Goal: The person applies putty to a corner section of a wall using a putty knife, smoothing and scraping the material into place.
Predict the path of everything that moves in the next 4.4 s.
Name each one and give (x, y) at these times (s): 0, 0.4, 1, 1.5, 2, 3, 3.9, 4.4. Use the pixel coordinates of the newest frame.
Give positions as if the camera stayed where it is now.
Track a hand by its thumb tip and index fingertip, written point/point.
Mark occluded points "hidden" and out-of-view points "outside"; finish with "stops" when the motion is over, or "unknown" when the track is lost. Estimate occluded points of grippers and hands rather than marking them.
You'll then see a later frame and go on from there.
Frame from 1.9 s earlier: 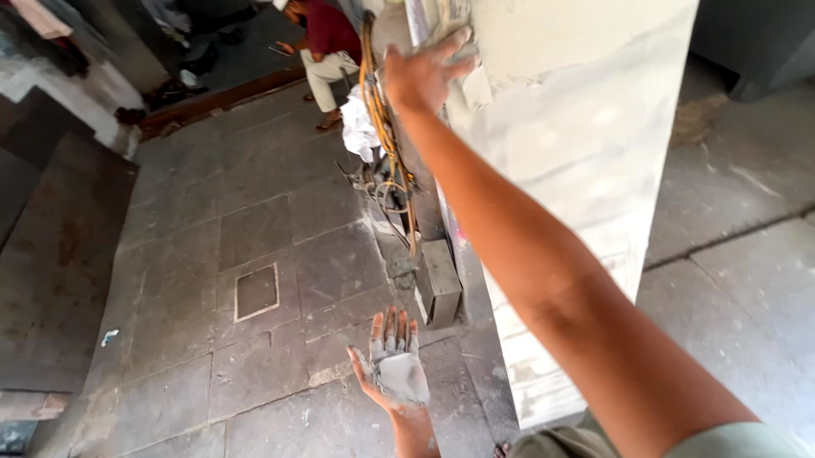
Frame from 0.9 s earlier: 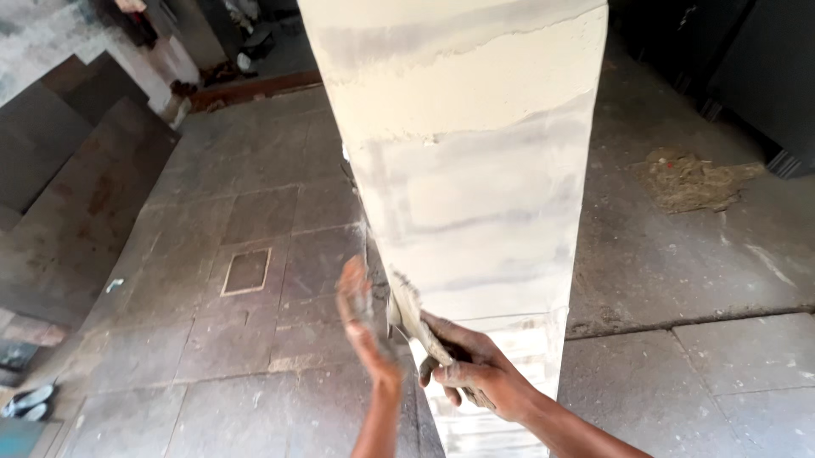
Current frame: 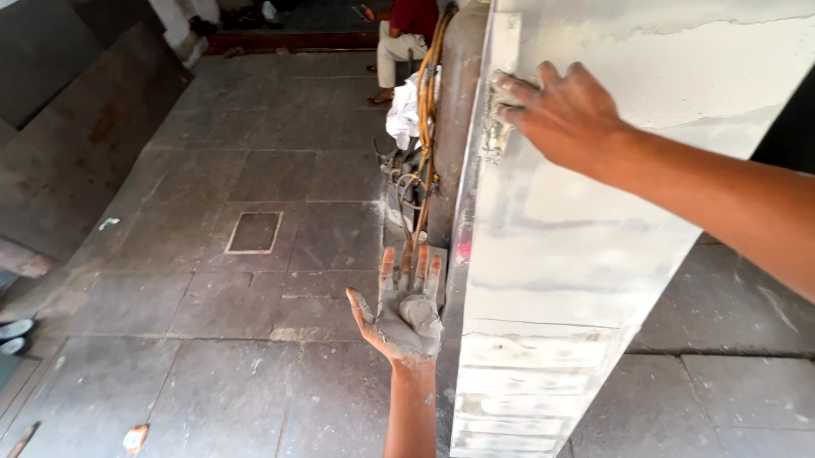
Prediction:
wide putty knife: (504, 89) (663, 96) (643, 326) (611, 330) (701, 242) (527, 369) (739, 99) (664, 115)
lump of gray putty: (418, 318) (420, 328) hidden hidden (472, 316) (481, 297) (383, 370) (398, 392)
left hand: (348, 292)/(391, 251) (348, 302)/(394, 253) (596, 317)/(566, 269) (581, 349)/(550, 250) (405, 278)/(459, 229) (446, 242)/(473, 223) (335, 329)/(362, 305) (350, 353)/(377, 326)
right hand: (554, 111)/(510, 108) (715, 124)/(667, 93) (648, 383)/(625, 341) (634, 408)/(612, 347) (718, 269)/(688, 218) (561, 394)/(528, 350) (796, 144)/(725, 121) (728, 170)/(657, 141)

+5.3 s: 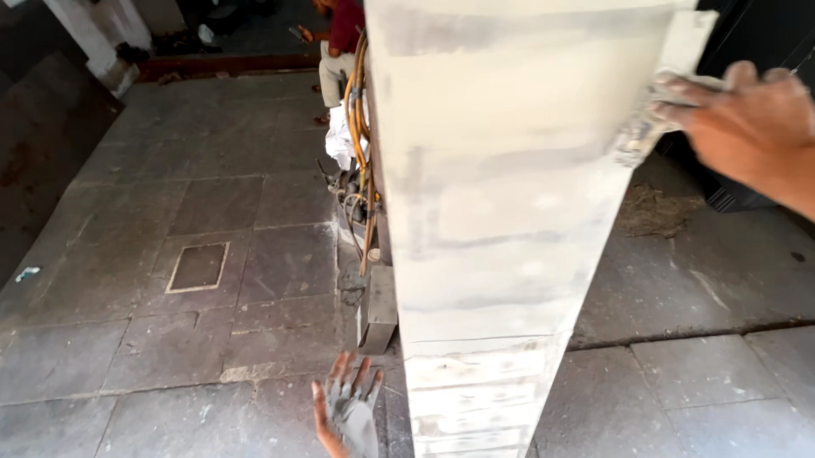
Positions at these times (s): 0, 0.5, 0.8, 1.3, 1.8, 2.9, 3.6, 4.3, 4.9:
wide putty knife: (667, 92) (557, 348) (502, 411) (408, 356) (429, 145) (666, 278) (672, 218) (496, 314) (486, 196)
lump of gray putty: (358, 425) (432, 376) (483, 343) (386, 378) (298, 395) (424, 398) (444, 411) (406, 386) outside
left hand: (312, 384)/(343, 353) (513, 358)/(492, 318) (475, 311)/(461, 280) (326, 382)/(333, 297) (215, 374)/(277, 304) (367, 355)/(419, 308) (397, 367)/(425, 325) (368, 335)/(390, 316) (263, 423)/(302, 400)
right hand: (716, 119)/(673, 111) (578, 393)/(564, 355) (543, 454)/(512, 415) (434, 412)/(413, 355) (490, 171)/(426, 155) (681, 324)/(685, 277) (672, 235)/(672, 213) (533, 354)/(492, 322) (551, 217)/(479, 212)

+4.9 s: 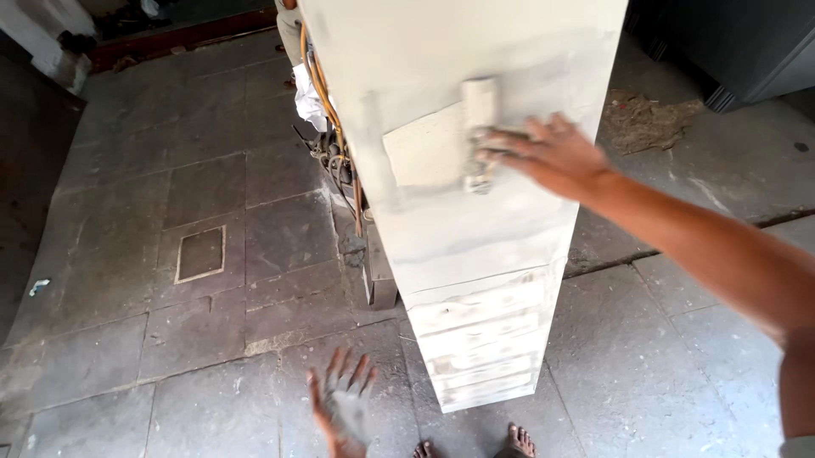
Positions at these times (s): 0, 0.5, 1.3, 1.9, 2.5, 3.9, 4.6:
wide putty knife: (481, 137) (627, 116) (424, 133) (632, 173) (531, 359) (393, 366) (429, 136)
lump of gray putty: (349, 412) outside (361, 413) (409, 409) hidden (337, 348) (336, 382)
left hand: (308, 375)/(337, 352) (300, 436)/(327, 406) (323, 375)/(349, 351) (379, 372)/(388, 333) (481, 293)/(442, 240) (271, 326)/(320, 289) (276, 357)/(313, 320)
right hand: (546, 148)/(476, 154) (681, 148)/(627, 133) (468, 155)/(437, 138) (650, 225)/(635, 184) (573, 398)/(536, 374) (424, 393)/(391, 364) (483, 148)/(440, 153)

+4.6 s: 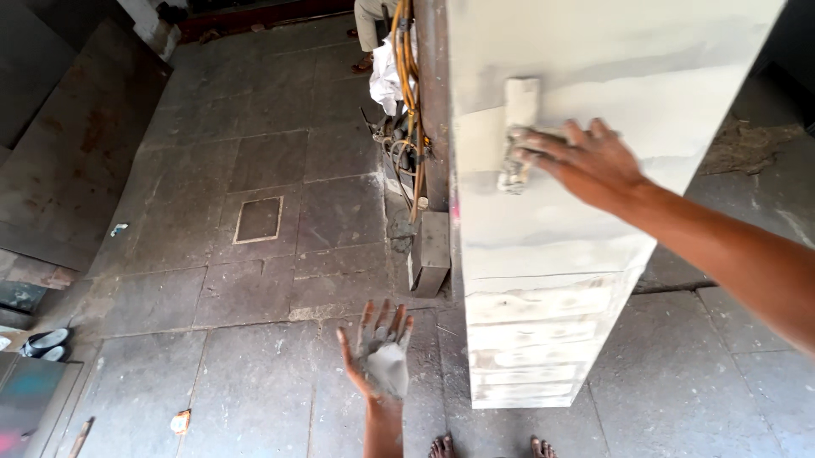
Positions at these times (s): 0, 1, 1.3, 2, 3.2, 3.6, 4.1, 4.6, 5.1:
wide putty knife: (520, 136) (520, 145) (483, 113) (799, 132) (448, 334) outside (474, 232) outside (453, 310)
lump of gray putty: (388, 368) (394, 391) (373, 387) (403, 409) (395, 328) (319, 358) (298, 354) (318, 369) (362, 320)
left hand: (336, 333)/(371, 303) (345, 359)/(374, 323) (327, 353)/(358, 320) (355, 370)/(385, 330) (308, 327)/(351, 268) (234, 349)/(291, 284) (226, 334)/(281, 284) (257, 345)/(309, 300) (291, 292)/(346, 236)
right hand: (577, 156)/(527, 155) (574, 175)/(524, 158) (526, 142)/(490, 126) (812, 186)/(779, 137) (479, 373)/(453, 327) (518, 22)/outside (486, 269)/(458, 239) (485, 97)/(486, 84) (493, 362)/(483, 337)

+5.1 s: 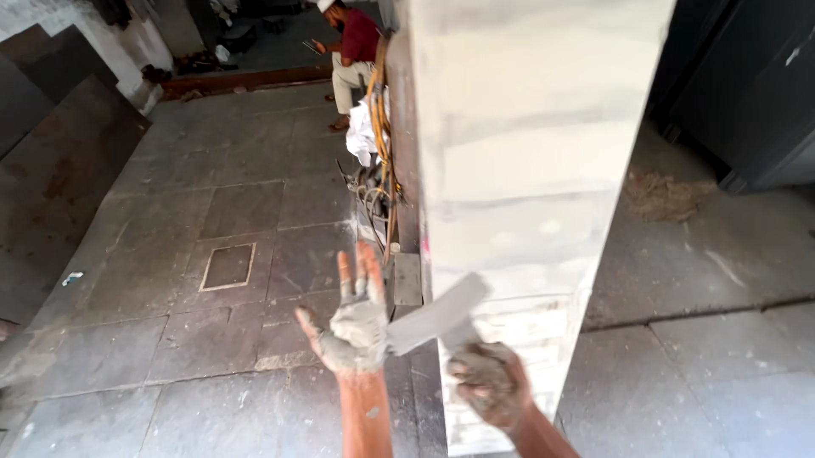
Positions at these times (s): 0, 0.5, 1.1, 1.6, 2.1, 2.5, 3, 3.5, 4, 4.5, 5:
wide putty knife: (444, 318) (530, 431) (619, 276) (487, 274) (322, 332) (363, 393) (435, 426) (608, 333) (533, 303) (372, 298) (372, 380)
lump of gray putty: (359, 329) (511, 405) (438, 408) (402, 394) (362, 379) (325, 366) (429, 400) (413, 397) (391, 383) (370, 368) (348, 353)
left hand: (292, 305)/(343, 251) (516, 322)/(503, 336) (424, 350)/(435, 355) (276, 428)/(303, 435) (260, 338)/(257, 317) (267, 328)/(311, 283) (438, 345)/(449, 357) (404, 339)/(410, 351) (290, 419)/(299, 441) (244, 377)/(248, 382) (303, 321)/(340, 298)
right hand: (485, 365)/(474, 343) (558, 449)/(538, 423) (600, 304)/(626, 282) (449, 292)/(493, 279) (332, 367)/(335, 336) (363, 436)/(366, 378) outside/(446, 425) (599, 346)/(611, 326) (506, 327)/(540, 302) (368, 319)/(378, 299) (373, 415)/(371, 363)

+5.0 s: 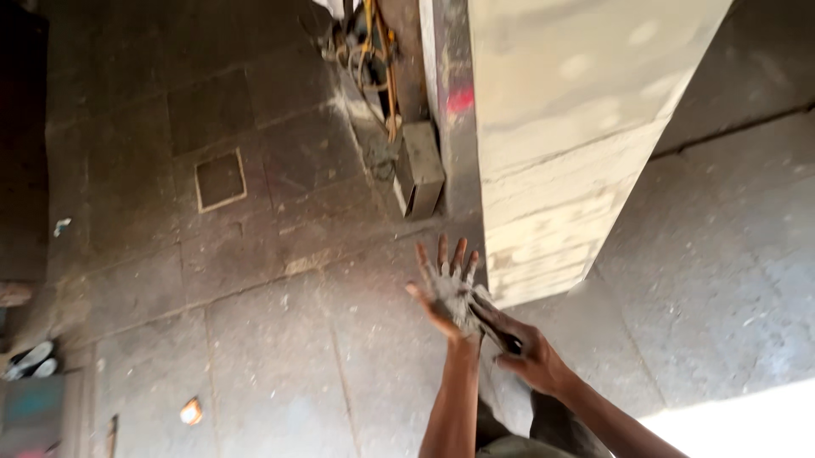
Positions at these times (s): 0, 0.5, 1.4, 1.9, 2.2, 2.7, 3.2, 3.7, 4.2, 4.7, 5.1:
wide putty knife: (486, 318) (510, 148) (758, 145) (742, 266) (722, 205) (494, 307) (482, 45) (582, 196) (678, 179) (764, 164) (763, 174)
lump of gray putty: (456, 300) hidden hidden (725, 246) (721, 182) (414, 344) (417, 346) (470, 269) (585, 286) (653, 224) (709, 197)
left hand: (399, 284)/(418, 239) (322, 332)/(352, 269) (560, 399)/(532, 338) (732, 191)/(685, 185) (709, 202)/(609, 147) (349, 373)/(361, 299) (361, 344)/(390, 296) (379, 253)/(429, 168) (522, 276)/(546, 200) (607, 198)/(627, 162) (716, 161)/(678, 128)
right hand: (501, 352)/(479, 300) (541, 160)/(510, 149) (780, 171)/(754, 136) (810, 301)/(746, 284) (781, 264)/(737, 227) (527, 303)/(488, 290) (518, 102)/(488, 66) (622, 223)/(595, 219) unknown

